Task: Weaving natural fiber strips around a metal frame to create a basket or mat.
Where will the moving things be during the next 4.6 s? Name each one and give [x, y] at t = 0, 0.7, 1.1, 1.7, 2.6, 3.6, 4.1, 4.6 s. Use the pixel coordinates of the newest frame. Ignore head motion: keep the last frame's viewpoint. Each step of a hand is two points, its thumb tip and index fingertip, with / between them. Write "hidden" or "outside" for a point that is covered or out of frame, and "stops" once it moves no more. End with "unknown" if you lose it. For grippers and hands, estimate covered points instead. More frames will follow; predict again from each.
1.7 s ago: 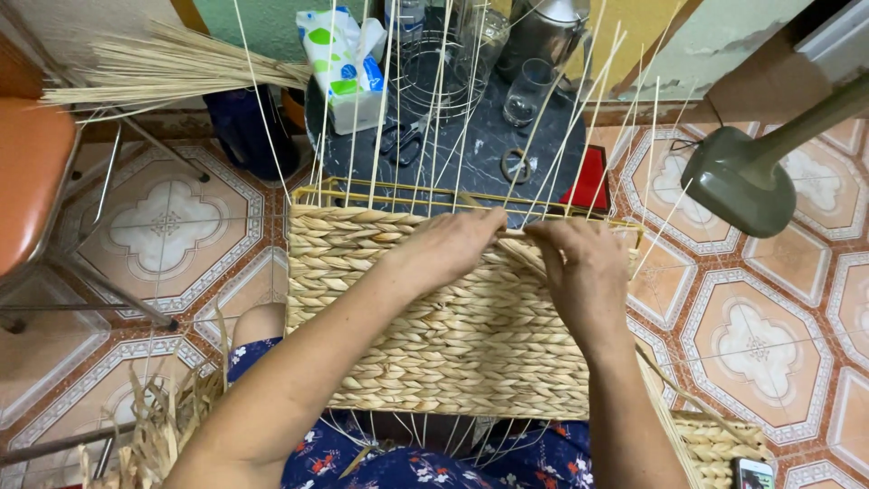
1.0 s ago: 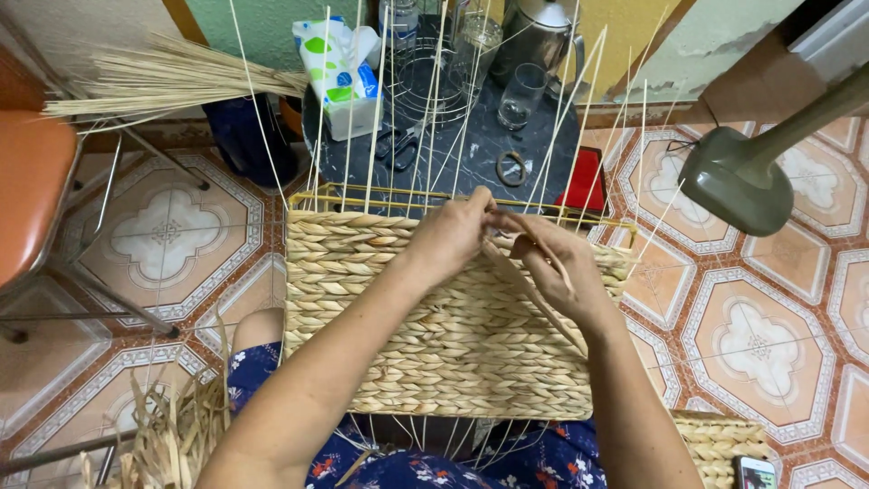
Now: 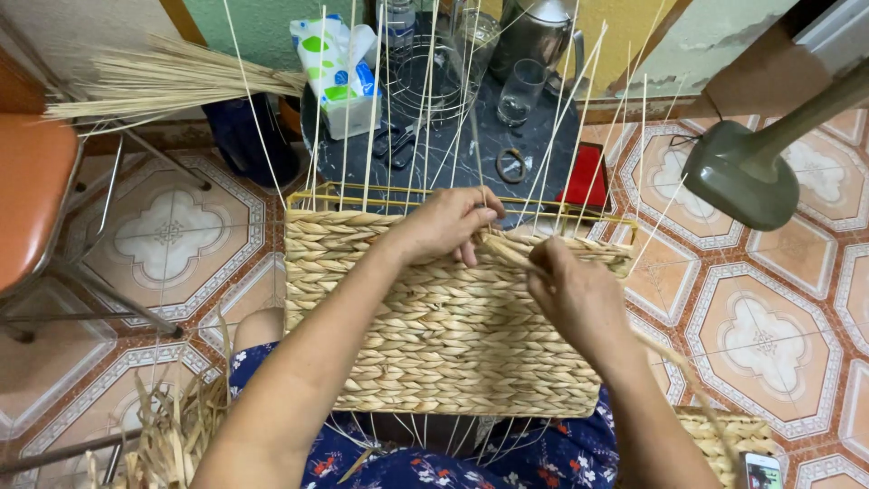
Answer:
woven basket on yellow metal frame: [448, 310] [451, 313] [450, 315] [451, 312] [453, 312] [454, 313] [452, 309] [512, 293]
long thick dried fiber strip: [645, 342] [682, 126] [694, 139] [689, 300] [684, 317] [583, 290] [567, 268] [637, 279]
short brownish dried fiber strip: [591, 247] hidden hidden [541, 254] [553, 217] [579, 247] [573, 241] [638, 253]
left hand: [496, 215]/[499, 214] [503, 226]/[502, 226] [509, 224]/[509, 224] [505, 205]/[511, 209] [537, 234]/[527, 235] [545, 226]/[547, 228] [398, 253]/[409, 242] [112, 411]/[110, 398]
right hand: [530, 273]/[541, 264] [536, 229]/[543, 218] [551, 224]/[538, 219] [571, 244]/[584, 239] [576, 235]/[566, 226] [572, 248]/[586, 240] [581, 253]/[599, 252] [661, 295]/[659, 287]

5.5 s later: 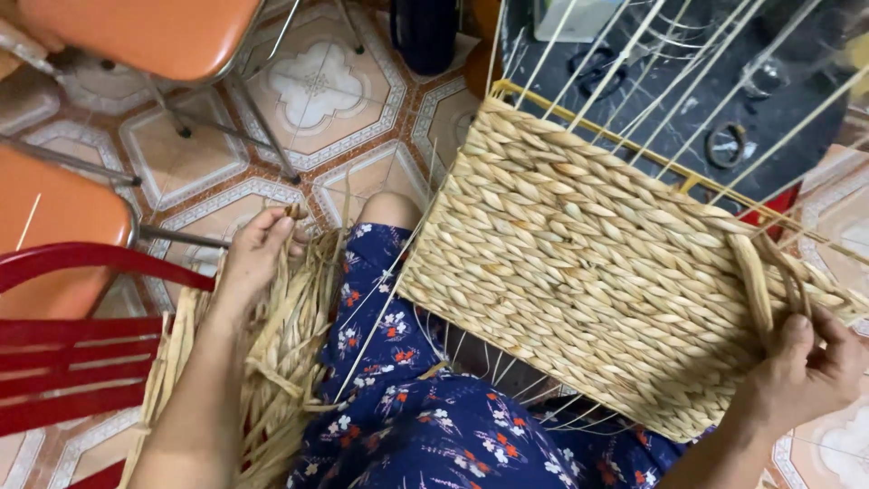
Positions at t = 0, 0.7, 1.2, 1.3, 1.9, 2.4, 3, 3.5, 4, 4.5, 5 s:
woven basket on yellow metal frame: [604, 265] [632, 258] [632, 258] [632, 258] [658, 275] [641, 267] [640, 271] [640, 273] [623, 270] [623, 267] [632, 270]
long thick dried fiber strip: [758, 292] [807, 372] [807, 372] [807, 372] [807, 372] [775, 332] [825, 405] outside outside [801, 256] [741, 260]
short brownish dried fiber strip: [790, 278] [789, 220] [789, 220] [789, 220] [799, 235] hidden hidden hidden hidden hidden hidden
thin pale dried fiber strip: [278, 306] [404, 279] [742, 331] [814, 335] outside outside outside outside [834, 330] [822, 364] outside
left hand: [288, 226]/[298, 219] [670, 316]/[695, 271] [544, 273]/[546, 271] [535, 260]/[537, 258] [762, 218]/[762, 197] [745, 221]/[755, 208] [768, 201]/[764, 193] [779, 240]/[762, 234] [781, 196]/[768, 200] [795, 224]/[795, 226] [806, 198]/[795, 184]
right hand: [806, 321]/[813, 310] [670, 321]/[669, 301] outside outside outside [795, 230]/[798, 210] [791, 234]/[811, 230] outside [832, 242]/[805, 224] [868, 264]/outside [770, 279]/[824, 252]

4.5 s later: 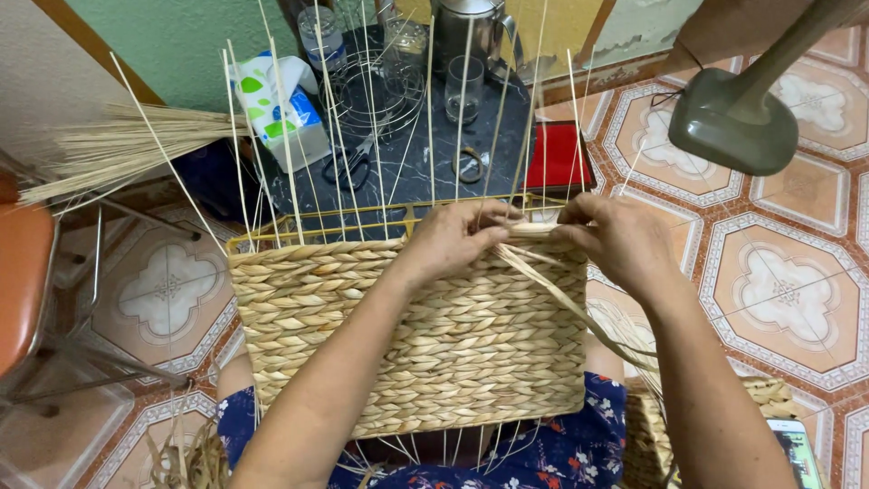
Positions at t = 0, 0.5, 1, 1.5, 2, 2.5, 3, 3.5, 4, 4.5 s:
long thick dried fiber strip: [550, 234] [517, 259] [671, 284] [719, 280] [552, 260] [556, 261] [551, 258] [548, 253] [740, 284] [703, 241]
thin pale dried fiber strip: [584, 315] [600, 218] [673, 256] [607, 117] [671, 133] [652, 231] [657, 255] [662, 260] [612, 263] [570, 266]
left hand: [500, 232]/[508, 229] [479, 220]/[472, 213] [507, 225]/[509, 222] [510, 226]/[503, 223] [519, 223]/[517, 222] [524, 234]/[532, 220] [526, 231]/[528, 230] [501, 218]/[503, 208] [552, 247]/[542, 236] [529, 216]/[523, 221]
right hand: [557, 232]/[563, 215] [518, 275]/[532, 238] [539, 255]/[547, 239] [553, 225]/[545, 202] [573, 212]/[565, 213] [559, 240]/[563, 214] [548, 241]/[554, 222] [555, 252]/[554, 238] [579, 229]/[568, 221] [567, 210]/[562, 210]

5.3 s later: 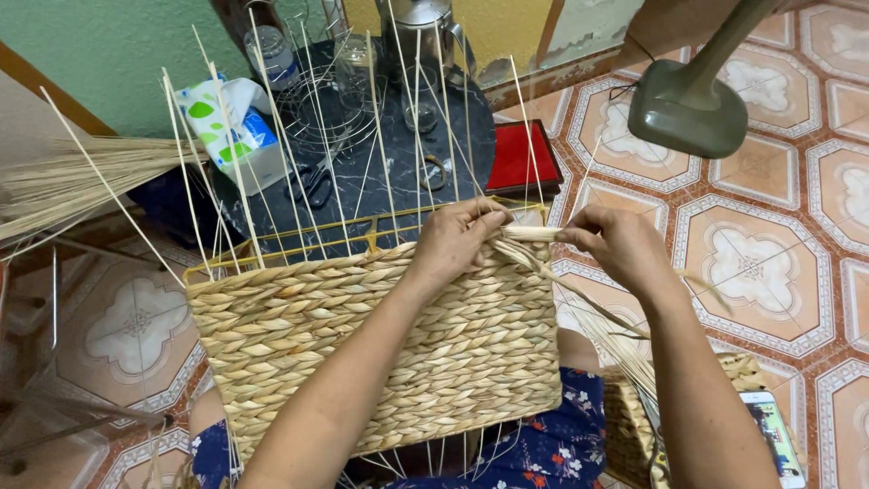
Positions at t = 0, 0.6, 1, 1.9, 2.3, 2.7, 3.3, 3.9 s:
long thick dried fiber strip: [546, 235] [659, 315] [676, 254] [580, 295] [559, 270] [550, 259] [632, 202] [631, 259]
thin pale dried fiber strip: [577, 292] [613, 228] [635, 205] [633, 231] [602, 230] [571, 229] [601, 249] [598, 224]
left hand: [499, 220]/[505, 220] [495, 227]/[493, 195] [520, 226]/[510, 222] [517, 228]/[524, 226] [504, 219]/[507, 202] [520, 211]/[516, 210] [533, 227]/[526, 222] [522, 247]/[523, 235]
right hand: [561, 233]/[569, 228] [530, 259]/[532, 238] [553, 222]/[550, 208] [544, 230]/[541, 209] [534, 233]/[538, 224] [556, 270]/[556, 244] [628, 201]/[630, 191] [662, 229]/[632, 209]

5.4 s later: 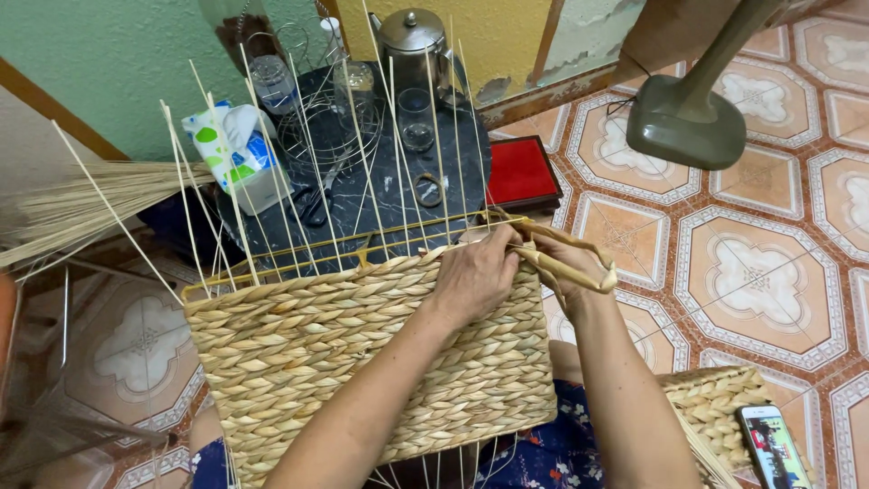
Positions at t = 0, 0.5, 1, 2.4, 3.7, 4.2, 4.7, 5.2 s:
long thick dried fiber strip: [577, 276] [562, 236] [529, 236] [525, 254] [378, 221] [496, 355] [424, 267] [471, 238]
thin pale dried fiber strip: [563, 239] [555, 218] hidden hidden [541, 254] hidden hidden hidden
left hand: [513, 253]/[509, 243] [523, 269]/[512, 247] [511, 256]/[501, 258] [504, 251]/[501, 245] [517, 219]/[518, 222] [525, 242]/[529, 217] [506, 236]/[510, 223] [501, 223]/[493, 217]
right hand: [531, 230]/[520, 228] [530, 213]/[522, 221] [520, 216]/[519, 217] [521, 225]/[519, 232] [545, 262]/[543, 254] [519, 219]/[523, 209] [528, 231]/[521, 223] [521, 230]/[520, 214]

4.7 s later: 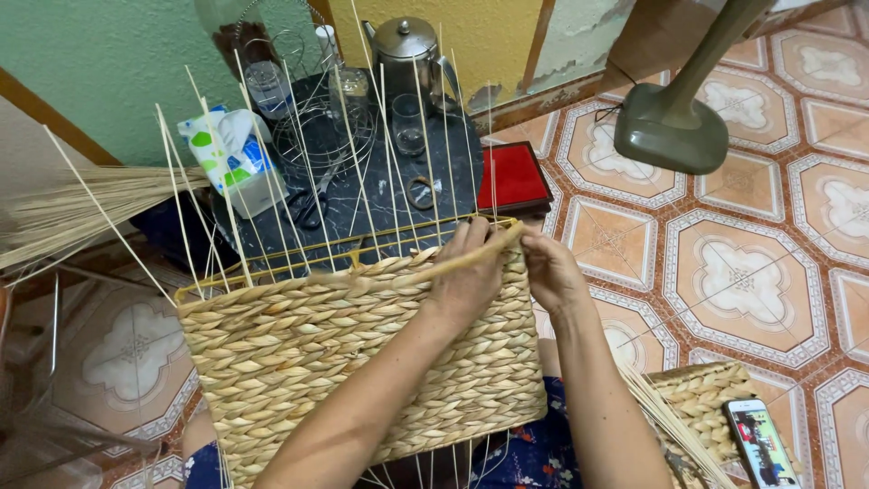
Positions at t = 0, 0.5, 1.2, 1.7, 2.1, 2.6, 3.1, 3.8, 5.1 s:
long thick dried fiber strip: [421, 273] [468, 244] [690, 146] [696, 141] [684, 150] [668, 151] [385, 169] [480, 240] [454, 245]
thin pale dried fiber strip: hidden hidden hidden hidden [490, 249] [482, 275] [409, 339] stops
left hand: [502, 243]/[506, 230] [497, 230]/[489, 224] [511, 238]/[498, 231] [523, 246]/[504, 240] [510, 257]/[495, 261] [456, 305]/[464, 307] [483, 262]/[486, 266] [479, 240]/[477, 215] unknown
right hand: [523, 238]/[516, 231] [516, 237]/[515, 222] [516, 236]/[524, 211] [519, 238]/[523, 218] [516, 240]/[523, 220] [522, 240]/[523, 217] [507, 230]/[507, 220] [500, 230]/[490, 227] [516, 200]/[509, 202]

